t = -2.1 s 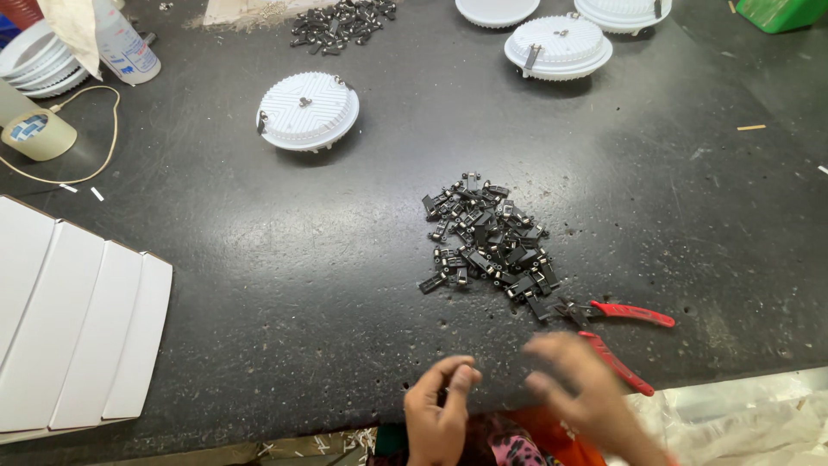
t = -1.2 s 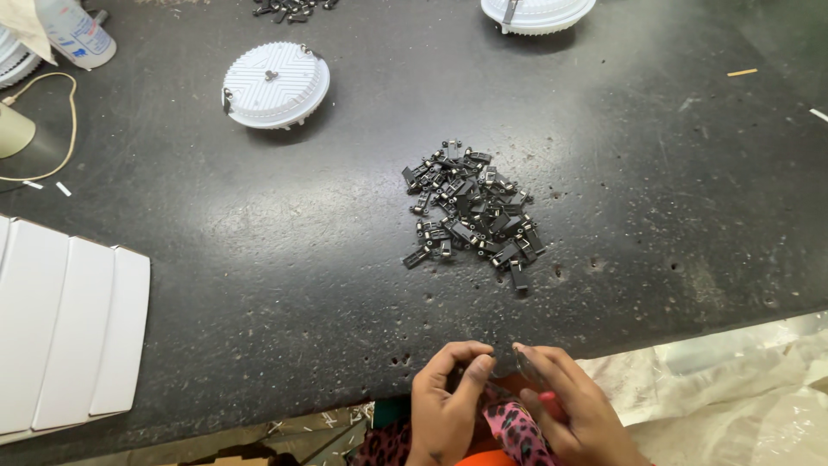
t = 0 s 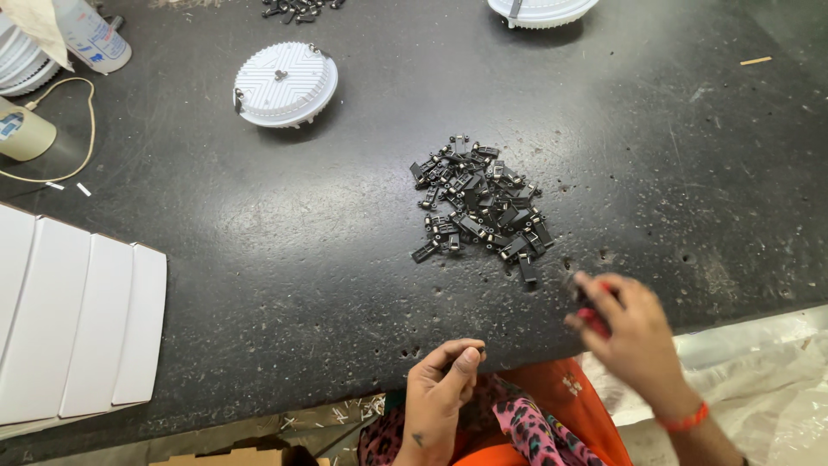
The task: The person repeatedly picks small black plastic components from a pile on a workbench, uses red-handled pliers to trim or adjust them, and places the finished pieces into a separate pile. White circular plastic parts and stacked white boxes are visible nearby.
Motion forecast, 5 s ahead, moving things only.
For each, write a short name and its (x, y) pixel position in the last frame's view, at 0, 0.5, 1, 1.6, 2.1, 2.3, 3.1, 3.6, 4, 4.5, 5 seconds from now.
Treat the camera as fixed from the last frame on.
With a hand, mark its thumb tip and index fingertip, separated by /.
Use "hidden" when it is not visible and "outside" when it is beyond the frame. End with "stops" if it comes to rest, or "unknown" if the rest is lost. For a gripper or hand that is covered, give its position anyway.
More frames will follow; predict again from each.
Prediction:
red-handled pliers: (590, 306) (614, 286) (614, 286) (614, 286) (614, 286) (614, 286) (614, 286) (614, 286) (614, 286) (614, 286) (595, 326)
black plastic spring clip: hidden hidden hidden (498, 351) (514, 362) (501, 333) (393, 59) stops
black plastic spring clip: hidden hidden hidden hidden hidden hidden hidden (465, 314) (490, 349) (483, 359) (476, 369)
left hand: (474, 352)/(484, 347) (472, 342)/(476, 343) (461, 300)/(454, 296) (492, 353)/(490, 330) (515, 370)/(510, 348) (498, 336)/(494, 316) (420, 177)/(434, 157) (462, 304)/(464, 288) (468, 329)/(478, 326) (522, 352)/(524, 336) (506, 355)/(507, 344)
right hand: (565, 323)/(572, 280) (518, 361)/(515, 349) (532, 368)/(527, 359) (528, 357)/(524, 349) (537, 359)/(531, 354) (528, 335)/(519, 329) (515, 318)/(519, 313) (507, 320)/(500, 312) (508, 359)/(506, 359) (538, 363)/(516, 351) (599, 346)/(582, 299)

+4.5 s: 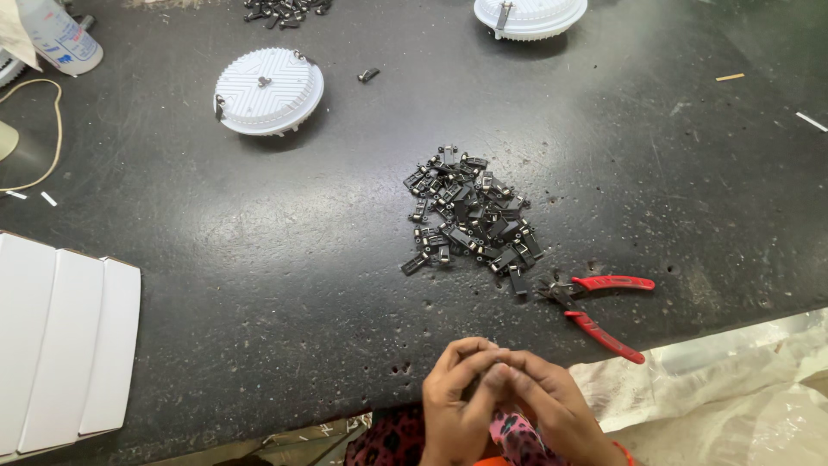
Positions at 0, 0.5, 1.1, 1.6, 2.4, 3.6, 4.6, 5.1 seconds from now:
red-handled pliers: (586, 300) (572, 335) (532, 387) (540, 397) (532, 402) (575, 314) stops
black plastic spring clip: (462, 373) (455, 385) (477, 387) (463, 393) (475, 396) (463, 400) (472, 373) (342, 278)
left hand: (499, 367)/(501, 350) (484, 369)/(485, 357) (493, 376)/(491, 369) (486, 381)/(488, 372) (493, 385)/(492, 378) (442, 367)/(458, 339) (473, 384)/(461, 370) (358, 280)/(348, 271)
right hand: (516, 376)/(495, 363) (576, 355)/(559, 309) (530, 409)/(516, 355) (530, 418)/(518, 358) (534, 421)/(508, 371) (474, 415)/(479, 402) (489, 372)/(485, 363) (480, 333)/(473, 322)

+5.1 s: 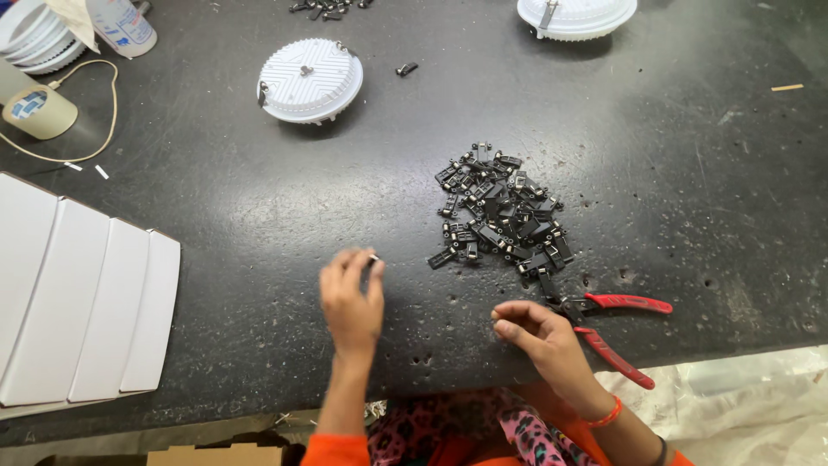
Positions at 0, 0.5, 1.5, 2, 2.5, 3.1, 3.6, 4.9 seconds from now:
red-handled pliers: (600, 318) (600, 318) (600, 318) (591, 335) (552, 377) (551, 390) (581, 302) (581, 302)
black plastic spring clip: (371, 263) (345, 240) stops
black plastic spring clip: (441, 258) (444, 264) (517, 356) (476, 371) (487, 374) (493, 373) hidden (479, 358)
left hand: (386, 266)/(377, 257) (449, 274)/(443, 255) (516, 362)/(519, 346) (497, 355)/(498, 341) (507, 366)/(507, 358) (508, 364)/(508, 356) (496, 365)/(505, 364) (470, 357)/(467, 330)
right hand: (502, 328)/(496, 317) (515, 329)/(505, 322) (532, 372)/(507, 363) (602, 366)/(593, 306) (553, 404)/(537, 351) (549, 405)/(527, 359) (543, 352)/(543, 318) (510, 367)/(504, 356)

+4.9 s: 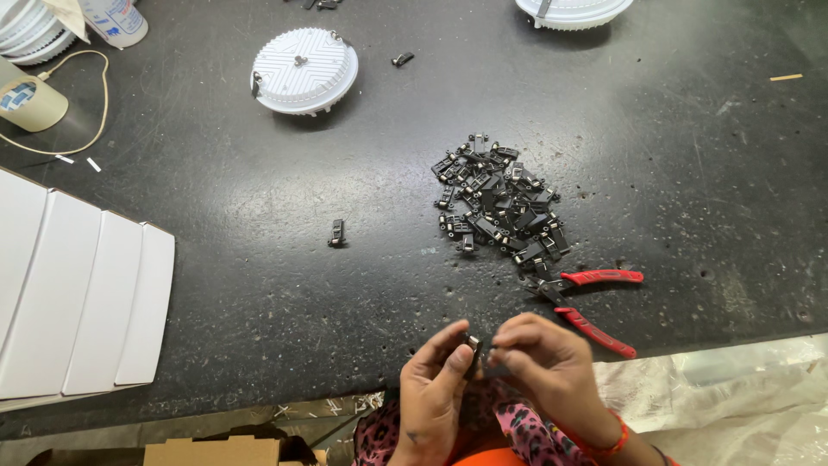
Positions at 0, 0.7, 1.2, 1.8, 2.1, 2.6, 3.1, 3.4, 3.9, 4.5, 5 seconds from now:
red-handled pliers: (576, 295) (576, 295) (576, 295) (576, 295) (576, 295) (576, 295) (576, 295) (576, 295) (548, 355) (528, 386) (548, 338)
black plastic spring clip: (472, 352) (488, 351) (300, 200) stops
black plastic spring clip: hidden hidden hidden (412, 271) (471, 337) (474, 343) (511, 342) (477, 356) (453, 365) (469, 381) hidden
left hand: (465, 350)/(462, 323) (484, 362)/(478, 343) (386, 211)/(388, 198) (423, 267)/(421, 262) (458, 319)/(456, 314) (484, 338)/(488, 331) (470, 332)/(475, 329) (493, 342)/(494, 332) (483, 350)/(486, 342) (493, 368)/(492, 360) (476, 361)/(484, 356)
right hand: (505, 359)/(498, 348) (502, 349)/(496, 341) (506, 326)/(498, 315) (505, 324)/(498, 316) (490, 333)/(485, 314) (496, 353)/(494, 352) (522, 347)/(514, 360) (530, 349)/(525, 321) (552, 376)/(532, 319) (536, 407)/(511, 354) (533, 361)/(530, 313)

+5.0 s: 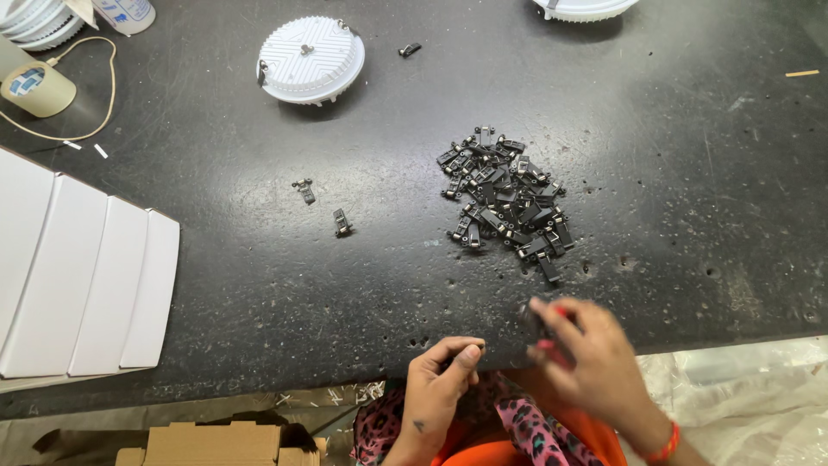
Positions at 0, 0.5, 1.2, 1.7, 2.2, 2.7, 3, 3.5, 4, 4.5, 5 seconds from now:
red-handled pliers: (549, 329) (547, 291) stops
black plastic spring clip: hidden hidden (470, 333) (481, 335) (479, 339) (452, 303) (311, 209) stops
black plastic spring clip: hidden hidden hidden hidden hidden hidden hidden (438, 253) (475, 316) (492, 347) (507, 336)
left hand: (476, 350)/(484, 345) (472, 337)/(476, 324) (470, 336)/(466, 317) (481, 352)/(475, 327) (479, 352)/(478, 329) (442, 313)/(439, 293) (385, 218)/(384, 206) (445, 276)/(439, 252) (465, 298)/(472, 303) (485, 335)/(490, 333) (491, 340)/(492, 330)
right hand: (533, 351)/(530, 303) (502, 348)/(498, 335) (497, 344)/(493, 334) (511, 343)/(511, 335) (506, 344)/(529, 338) (491, 314)/(495, 311) (501, 319)/(498, 312) (498, 321)/(494, 318) (489, 322)/(486, 316) (498, 351)/(497, 357) (524, 339)/(513, 349)

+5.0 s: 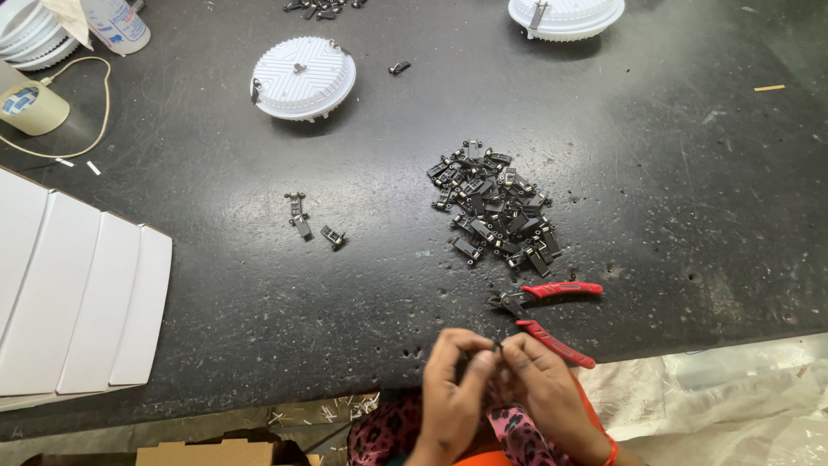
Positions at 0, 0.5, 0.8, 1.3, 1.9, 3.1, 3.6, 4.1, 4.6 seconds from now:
red-handled pliers: (537, 307) (530, 319) (533, 346) (517, 375) (547, 305) stops
black plastic spring clip: (495, 348) (460, 355) (438, 358) (457, 368) hidden (464, 353) (477, 353) (371, 201) (371, 201)
black plastic spring clip: (466, 250) (466, 250) (466, 250) (466, 250) (466, 250) (466, 250) (466, 250) (466, 250) (469, 272)
left hand: (480, 353)/(481, 343) (453, 341)/(453, 325) (466, 345)/(469, 337) (479, 359)/(478, 352) (466, 354)/(475, 349) (457, 354)/(455, 333) (468, 359)/(464, 342) (449, 239)/(448, 229) (463, 292)/(460, 281)
right hand: (513, 352)/(502, 361) (540, 355)/(530, 293) (536, 368)/(511, 318) (518, 387)/(499, 343) (509, 344)/(508, 310) (484, 359)/(480, 349) (490, 344)/(482, 339) (494, 332)/(487, 325) (499, 322)/(491, 316)

